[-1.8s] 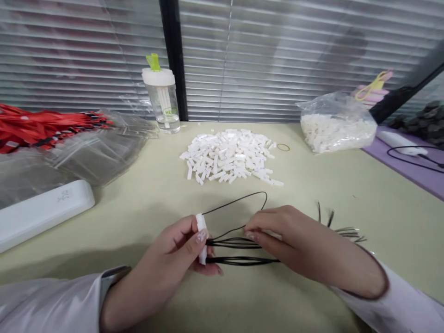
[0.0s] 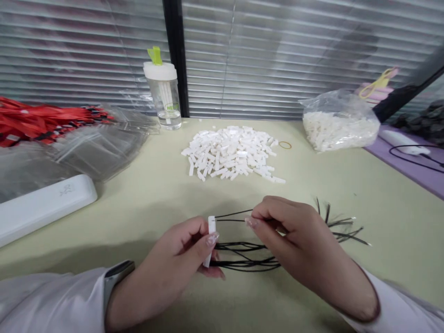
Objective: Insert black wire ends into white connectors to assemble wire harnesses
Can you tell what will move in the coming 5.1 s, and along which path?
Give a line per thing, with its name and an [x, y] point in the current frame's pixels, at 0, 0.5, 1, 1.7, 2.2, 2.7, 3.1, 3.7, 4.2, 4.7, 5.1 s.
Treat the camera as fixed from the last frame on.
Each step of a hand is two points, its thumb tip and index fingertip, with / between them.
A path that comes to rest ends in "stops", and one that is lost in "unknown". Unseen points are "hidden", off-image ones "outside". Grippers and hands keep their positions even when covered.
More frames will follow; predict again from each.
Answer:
white connector with black wires: [211, 240] [211, 240] [212, 241] [218, 248] [211, 251] [207, 236] [209, 236] stops
left hand: [221, 234]/[217, 252] [221, 235]/[217, 253] [221, 238]/[213, 255] [225, 251]/[219, 272] [224, 243]/[211, 262] [216, 224]/[213, 240] [219, 225]/[215, 242] [221, 231]/[216, 246] stops
right hand: [256, 221]/[261, 235] [257, 219]/[268, 237] [257, 220]/[268, 241] [238, 234]/[238, 246] [264, 177]/[264, 161] [284, 241]/[299, 249] [239, 243]/[235, 251] [239, 250]/[243, 257] [235, 247]/[240, 255] [238, 245]/[246, 256] [315, 171]/[313, 168]

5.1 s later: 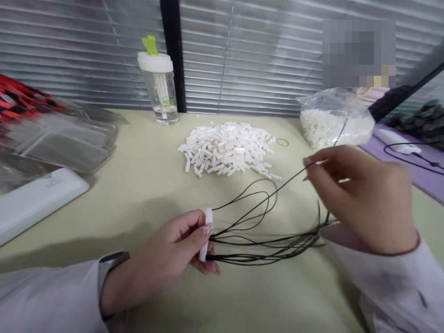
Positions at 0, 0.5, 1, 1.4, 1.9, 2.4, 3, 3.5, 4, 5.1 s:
white connector with black wires: [207, 234] [208, 235] [207, 236] [208, 236] [207, 234] [214, 244] [199, 223] [203, 226] [205, 228] [206, 230]
left hand: [218, 224]/[210, 243] [218, 224]/[211, 242] [217, 225]/[211, 244] [217, 223]/[212, 244] [216, 222]/[210, 242] [220, 240]/[211, 263] [208, 215]/[204, 226] [211, 218]/[210, 232] [211, 221]/[208, 237] [214, 222]/[210, 238]
right hand: [313, 168]/[310, 164] [269, 203]/[260, 197] [255, 210]/[255, 214] [253, 209]/[251, 212] [253, 216]/[253, 224] [239, 228]/[235, 235] [281, 200]/[289, 206] [232, 232]/[225, 239] [235, 233]/[241, 247] [275, 197]/[267, 181]

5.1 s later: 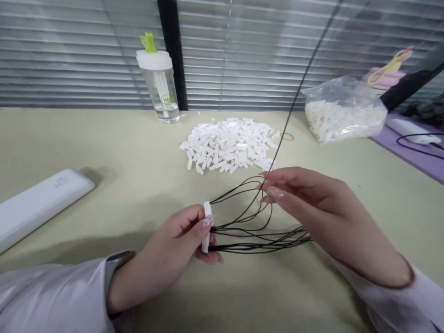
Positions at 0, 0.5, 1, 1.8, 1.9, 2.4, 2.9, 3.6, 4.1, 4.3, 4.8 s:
white connector with black wires: [207, 227] [209, 230] [210, 233] [210, 235] [212, 237] [212, 240] [216, 239] [218, 240] [202, 223] [203, 221] [205, 224]
left hand: [216, 219]/[212, 235] [218, 223]/[212, 239] [219, 225]/[214, 243] [221, 227]/[215, 245] [222, 230]/[216, 247] [221, 233]/[217, 253] [223, 238]/[218, 259] [225, 237]/[220, 260] [210, 212]/[210, 226] [208, 212]/[208, 228] [211, 215]/[209, 230]
right hand: [277, 194]/[269, 177] [314, 156]/[304, 138] [330, 162]/[313, 154] [248, 213]/[245, 218] [246, 217]/[245, 222] [248, 221]/[250, 230] [243, 223]/[244, 232] [237, 222]/[235, 225] [274, 223]/[289, 238] [277, 224]/[288, 238] [249, 226]/[250, 236]

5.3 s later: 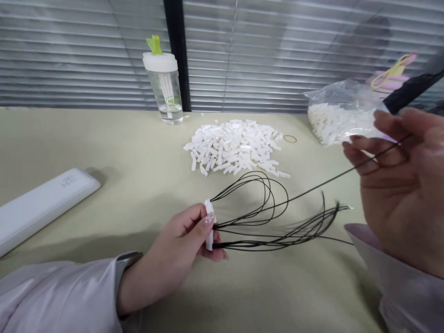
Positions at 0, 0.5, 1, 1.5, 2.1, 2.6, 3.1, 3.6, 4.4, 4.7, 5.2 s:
white connector with black wires: [210, 225] [211, 228] [209, 227] [210, 228] [223, 239] [209, 224] [210, 226] [212, 232] [218, 236] [221, 237] [222, 238]
left hand: [217, 215]/[215, 230] [218, 219]/[217, 234] [217, 219]/[216, 234] [218, 219]/[216, 235] [227, 239]/[221, 262] [216, 215]/[215, 229] [218, 217]/[215, 232] [220, 222]/[215, 243] [224, 230]/[222, 251] [225, 236]/[223, 257] [228, 236]/[227, 255]
right hand: [408, 143]/[404, 115] [261, 211]/[257, 214] [267, 212]/[268, 218] [265, 209]/[274, 224] [242, 229]/[240, 237] [259, 227]/[266, 234] [286, 199]/[283, 198] [317, 177]/[313, 155] [252, 224]/[253, 235] [250, 223]/[253, 235] [241, 227]/[245, 238]

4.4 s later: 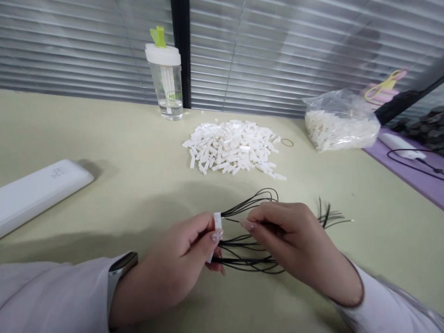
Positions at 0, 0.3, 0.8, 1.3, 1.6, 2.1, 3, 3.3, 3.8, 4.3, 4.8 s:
white connector with black wires: [216, 236] [220, 237] [221, 238] [219, 230] [208, 219] [209, 220] [214, 226] [209, 221] [208, 222] stops
left hand: [223, 230]/[220, 251] [224, 236]/[221, 257] [227, 235]/[225, 255] [227, 228]/[221, 242] [218, 209]/[214, 224] [220, 209]/[215, 227] [220, 221]/[215, 238] [218, 214]/[214, 227] stops
right hand: [251, 225]/[252, 236] [249, 223]/[252, 236] [240, 227]/[243, 239] [237, 219]/[237, 227] [274, 203]/[272, 193] [245, 240]/[236, 250] [232, 247]/[221, 255] [268, 216]/[270, 223] [356, 166]/[351, 144] [315, 177]/[316, 143] [245, 223]/[232, 216]

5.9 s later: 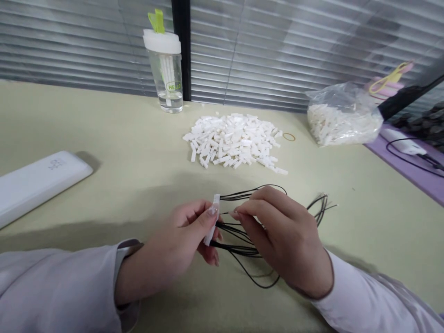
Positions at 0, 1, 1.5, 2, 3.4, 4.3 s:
left hand: [222, 205]/[218, 230] [222, 208]/[217, 233] [219, 204]/[217, 223] [218, 202]/[214, 218] stops
right hand: [244, 214]/[240, 216] [241, 225]/[239, 227] [252, 207]/[249, 185] [284, 190]/[302, 163] [284, 202]/[287, 205] [251, 217]/[256, 229]

